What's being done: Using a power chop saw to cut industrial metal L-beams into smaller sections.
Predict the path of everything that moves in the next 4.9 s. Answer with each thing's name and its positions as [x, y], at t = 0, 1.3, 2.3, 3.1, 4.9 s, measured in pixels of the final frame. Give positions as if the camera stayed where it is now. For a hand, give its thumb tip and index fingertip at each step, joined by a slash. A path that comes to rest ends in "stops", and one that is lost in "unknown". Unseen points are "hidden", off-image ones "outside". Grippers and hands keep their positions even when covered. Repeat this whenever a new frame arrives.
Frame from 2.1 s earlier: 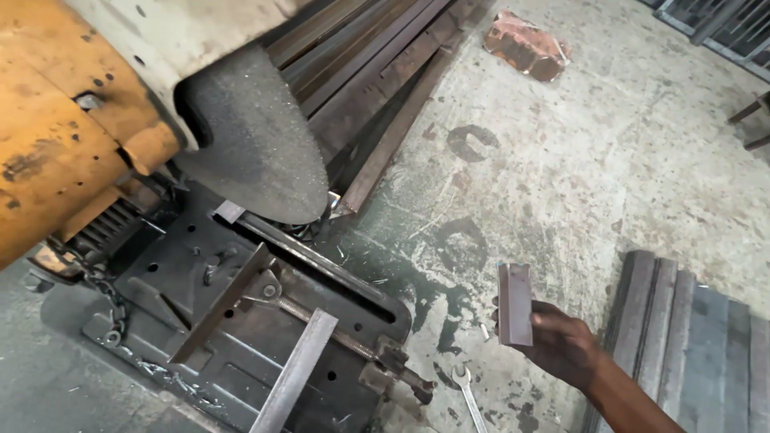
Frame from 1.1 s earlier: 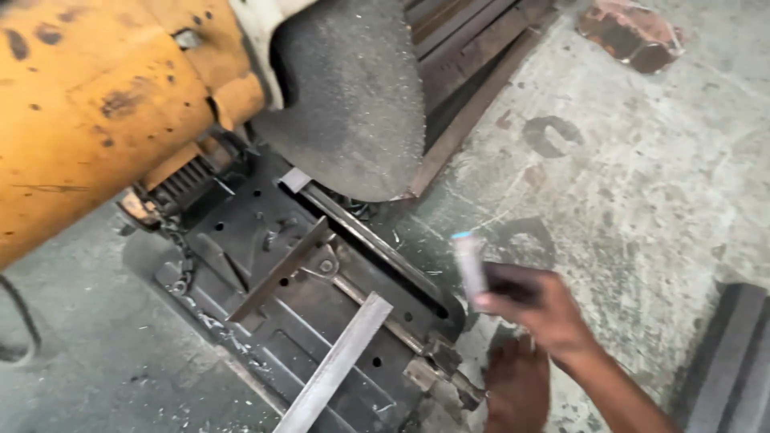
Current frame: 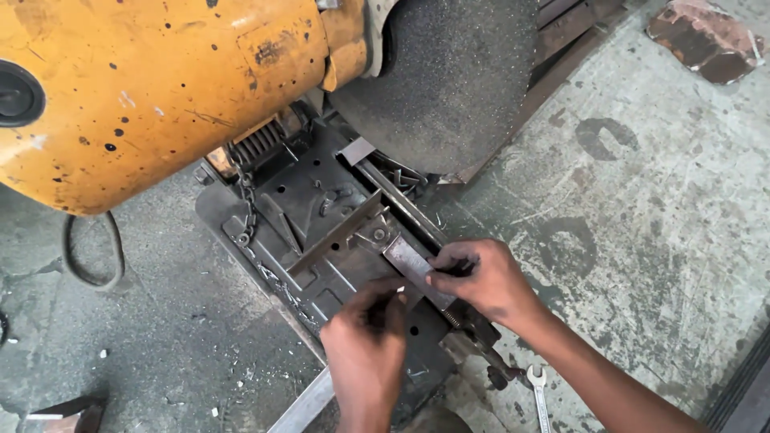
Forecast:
short steel angle piece: [417, 268] [417, 269] [454, 252] [609, 350] outside
long steel L-beam: [315, 397] [315, 397] [315, 397] [317, 356] [172, 321]
small white chalk piece: [401, 290] [405, 283] [398, 365] [371, 370] [371, 370]
orange chop saw: [229, 78] [229, 78] [229, 78] [229, 78] [276, 35]
left hand: [394, 300]/[393, 281] [406, 289]/[398, 284] [398, 374]/[392, 358] [299, 404]/[280, 387] [252, 292]/[224, 302]
right hand: [432, 284]/[436, 273] [431, 282]/[436, 272] [496, 261]/[490, 248] [608, 365]/[615, 353] unknown

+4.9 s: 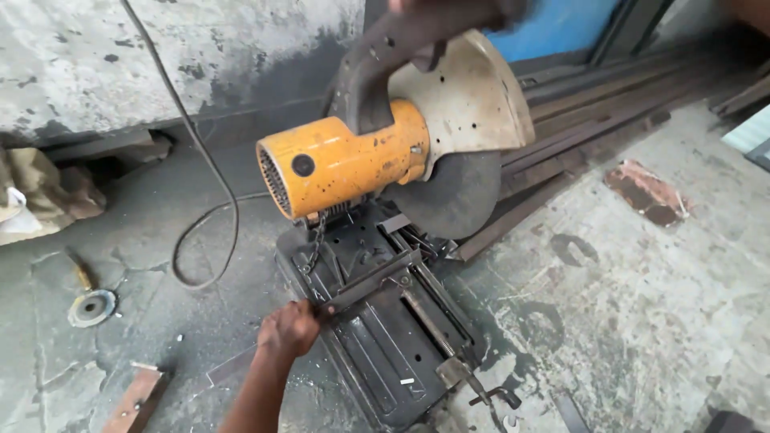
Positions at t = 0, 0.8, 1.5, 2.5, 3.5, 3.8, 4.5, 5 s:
orange chop saw: [367, 156] [370, 230] [368, 236] [369, 234] [371, 231] [369, 234] stops
left hand: [325, 317]/[302, 322] [324, 308]/[304, 325] [323, 309]/[302, 322] [327, 302]/[305, 315] [329, 300]/[310, 309] [328, 300]/[317, 301] [317, 305]/[313, 309] [312, 310]/[304, 312]
right hand: [535, 122]/[545, 109] [506, 250]/[465, 197] [503, 264]/[468, 219] [500, 265]/[471, 227] [494, 262]/[469, 226] [501, 271]/[476, 220] [498, 283]/[472, 232] [502, 289]/[478, 225]

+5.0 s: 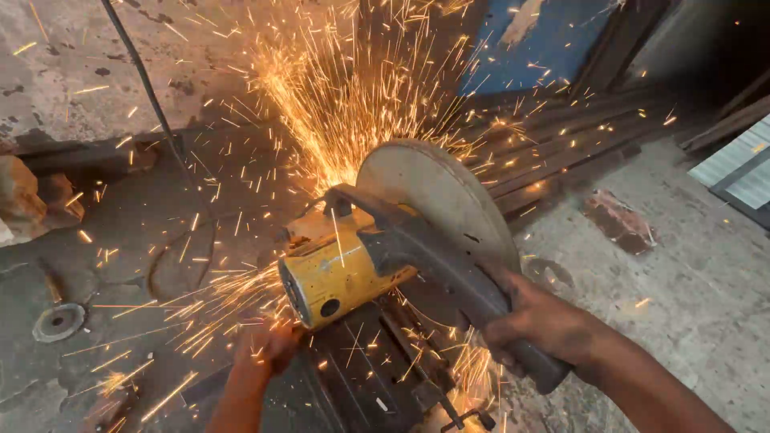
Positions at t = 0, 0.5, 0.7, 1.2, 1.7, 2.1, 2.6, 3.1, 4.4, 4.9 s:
long steel L-beam: [301, 337] [304, 336] [304, 337] [299, 335] [299, 337] [293, 336] [290, 330] [301, 329] [317, 322] [615, 343]
orange chop saw: [355, 261] [358, 263] [358, 263] [356, 265] [359, 266] [352, 265] [345, 267] [358, 267] [361, 184] [361, 184]
left hand: [294, 333]/[286, 333] [295, 334]/[288, 333] [295, 334]/[290, 330] [296, 329]/[287, 327] [294, 333]/[291, 329] [285, 332]/[286, 329] [288, 332]/[282, 340] [305, 324]/[295, 329] [301, 338]/[285, 344] [522, 418]/[511, 395]
right hand: [486, 339]/[466, 268] [483, 341]/[459, 272] [484, 340]/[465, 270] [485, 345]/[475, 276] [489, 353]/[471, 278] [481, 354]/[472, 285] [478, 347]/[465, 280] [484, 354]/[476, 284] unknown

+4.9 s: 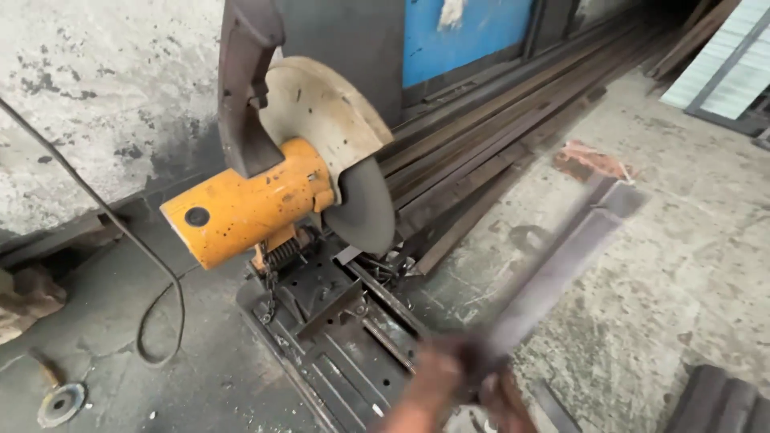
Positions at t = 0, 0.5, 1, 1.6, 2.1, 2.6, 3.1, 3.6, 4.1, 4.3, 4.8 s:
long steel L-beam: [547, 274] [487, 359] [450, 379] [443, 374] [445, 378] [444, 375] [444, 377] [440, 377] [442, 378] [442, 378] [438, 384]
orange chop saw: [267, 198] [263, 202] [281, 214] [292, 280] [306, 291] [309, 290] [304, 291] [302, 296] [300, 302] stops
left hand: [452, 363]/[449, 347] outside [296, 52]/[309, 74] [400, 245]/[327, 209] [440, 290]/[359, 252] [443, 286]/[373, 249] [446, 282]/[358, 254] [437, 297]/[362, 264] [430, 304]/[358, 274] [430, 301]/[359, 273] [426, 309]/[357, 278]
right hand: [501, 371]/[501, 371] [517, 410]/[528, 398] [492, 421]/[495, 410] [482, 412]/[489, 407] [482, 431]/[490, 406] outside/[490, 398] outside/[489, 402] outside/[487, 403] outside/[487, 408] outside/[484, 407] outside/[489, 415]

